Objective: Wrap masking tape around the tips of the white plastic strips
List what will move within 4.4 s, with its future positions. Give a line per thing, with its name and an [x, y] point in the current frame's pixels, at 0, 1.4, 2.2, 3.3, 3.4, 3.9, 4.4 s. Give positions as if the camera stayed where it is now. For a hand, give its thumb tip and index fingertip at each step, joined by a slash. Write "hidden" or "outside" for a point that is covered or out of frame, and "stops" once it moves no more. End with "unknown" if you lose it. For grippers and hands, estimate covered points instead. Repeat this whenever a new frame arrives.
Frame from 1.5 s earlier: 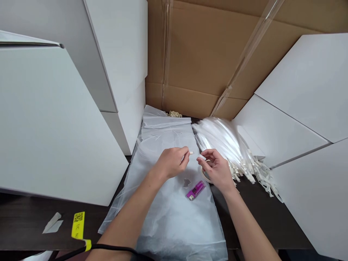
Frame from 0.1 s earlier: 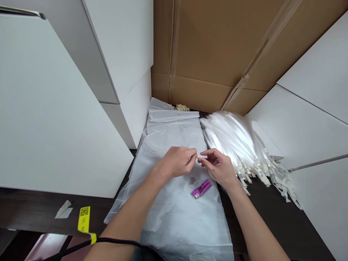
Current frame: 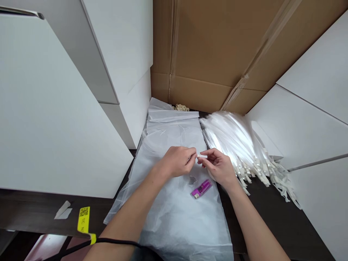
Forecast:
bundle of white plastic strips: [182, 160] [184, 159] [258, 117] hidden hidden hidden hidden
small white tube: [202, 157] [201, 155] [187, 175] [183, 165] stops
left hand: [194, 156]/[190, 163] [198, 157]/[195, 159] [276, 113]/[258, 119] [169, 196]/[172, 171] [169, 197]/[172, 172] [168, 194]/[174, 171] [171, 171]/[171, 161]
right hand: [199, 159]/[201, 155] [203, 157]/[202, 155] [191, 177]/[191, 174] unknown

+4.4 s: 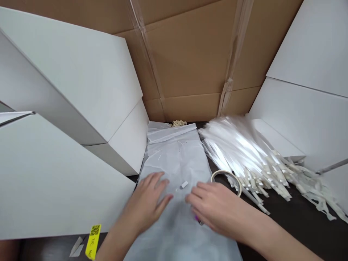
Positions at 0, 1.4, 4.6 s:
left hand: [169, 195]/[170, 183] [182, 134]/[180, 133] outside/[319, 242]
right hand: [196, 209]/[196, 209] [186, 199]/[186, 194] [226, 203]/[225, 186]

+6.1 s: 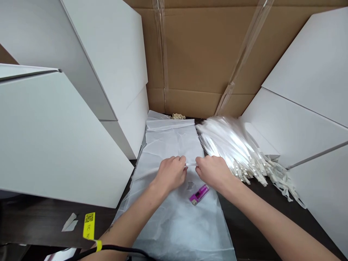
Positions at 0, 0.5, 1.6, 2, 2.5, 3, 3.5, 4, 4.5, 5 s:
masking tape roll: [218, 171] [218, 171] [212, 168] [216, 169] [201, 156] [198, 156] stops
bundle of white plastic strips: [166, 168] [175, 165] [171, 168] [174, 168] [170, 164] [169, 169] stops
left hand: [185, 167]/[184, 168] [195, 163]/[190, 166] [192, 155]/[183, 163] [193, 156]/[187, 165] [191, 155]/[190, 152] [195, 165]/[193, 158] [194, 161]/[195, 155] [195, 160]/[194, 161] [194, 161]/[192, 159] [191, 161]/[190, 162]
right hand: [200, 165]/[201, 169] [231, 146]/[214, 142] [204, 168]/[215, 172] [208, 175]/[215, 179] [206, 164]/[207, 167] [207, 151]/[204, 157] [195, 163]/[195, 155] [195, 167]/[192, 158] [195, 166]/[191, 159] [197, 166]/[193, 162]

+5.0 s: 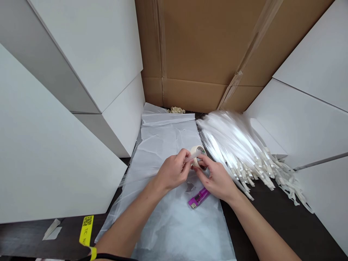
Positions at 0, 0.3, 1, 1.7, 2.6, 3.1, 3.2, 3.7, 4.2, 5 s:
masking tape roll: [198, 157] [201, 156] [201, 155] [202, 155] [216, 151] [226, 150] [229, 148] [221, 151] [220, 150] [202, 151]
bundle of white plastic strips: [165, 171] [165, 171] [165, 172] [167, 170] [167, 168] [168, 166] [169, 166] [166, 166] [170, 166] [169, 166]
left hand: [190, 162]/[190, 163] [190, 164]/[191, 162] [189, 166]/[191, 165] [191, 166]/[195, 165] [198, 158]/[191, 165] [200, 156]/[193, 162] [200, 155]/[193, 161] [199, 153]/[193, 159] [202, 157]/[198, 159] [197, 153]/[195, 159]
right hand: [197, 168]/[193, 163] [197, 167]/[196, 167] [197, 166]/[196, 171] [201, 166]/[198, 170] [205, 155]/[206, 146] [213, 150]/[214, 144] [220, 148]/[219, 143] [213, 154]/[213, 145] [210, 153]/[211, 151] [204, 152]/[208, 163]

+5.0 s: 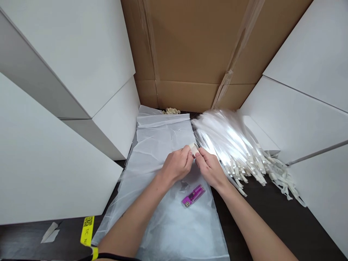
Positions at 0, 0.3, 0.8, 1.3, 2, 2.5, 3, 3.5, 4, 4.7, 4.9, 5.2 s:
masking tape roll: [194, 151] [193, 149] [194, 150] [192, 149] [197, 151] [195, 152] [195, 152] [194, 151] [191, 151] [189, 146] [189, 149] [188, 151]
bundle of white plastic strips: [163, 167] [163, 168] [162, 167] [161, 168] [163, 167] [162, 167] [161, 167] [160, 167] [161, 172] [158, 176] stops
left hand: [190, 152]/[187, 159] [190, 154]/[188, 160] [190, 153]/[187, 162] [189, 153]/[189, 161] [189, 156]/[192, 159] [189, 154]/[192, 152] [193, 153]/[191, 155] [189, 154]/[190, 158] [190, 150]/[187, 160] [198, 163]/[193, 176] [200, 167]/[192, 179] [192, 166]/[186, 174]
right hand: [196, 152]/[200, 162] [194, 152]/[200, 162] [192, 153]/[197, 162] [193, 155]/[190, 150] [195, 156]/[196, 145] [192, 155]/[198, 148] [192, 155]/[197, 148] [191, 154]/[197, 148] [191, 152]/[191, 164] [193, 159]/[185, 158] [196, 161]/[186, 162] [203, 161]/[185, 168]

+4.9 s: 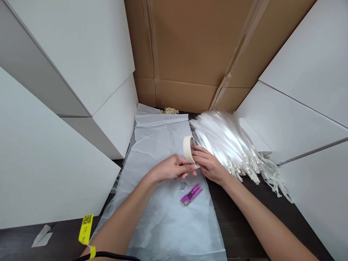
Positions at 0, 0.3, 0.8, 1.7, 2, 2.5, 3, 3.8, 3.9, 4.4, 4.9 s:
masking tape roll: [189, 149] [188, 152] [186, 153] [182, 153] [181, 153] [187, 151] [187, 148] [183, 138] [178, 138] [186, 156] [178, 155]
bundle of white plastic strips: [158, 175] [159, 174] [151, 170] [150, 171] [150, 173] [152, 176] [157, 185] [152, 174] [146, 173] stops
left hand: [201, 167]/[192, 179] [192, 166]/[186, 174] [178, 152]/[174, 160] [174, 148]/[173, 156] [176, 149]/[174, 158] [182, 151]/[179, 161] [191, 161]/[190, 170] [181, 157]/[178, 166] [178, 155]/[177, 162] [171, 149]/[173, 154] [171, 147]/[171, 155]
right hand: [196, 161]/[186, 162] [203, 161]/[186, 168] [196, 163]/[191, 168] [186, 159]/[191, 169] [184, 153]/[185, 165] [186, 152]/[193, 164] [188, 156]/[179, 154] [187, 143]/[179, 145] [183, 147]/[180, 150] [187, 156]/[193, 171] [177, 151]/[180, 164]

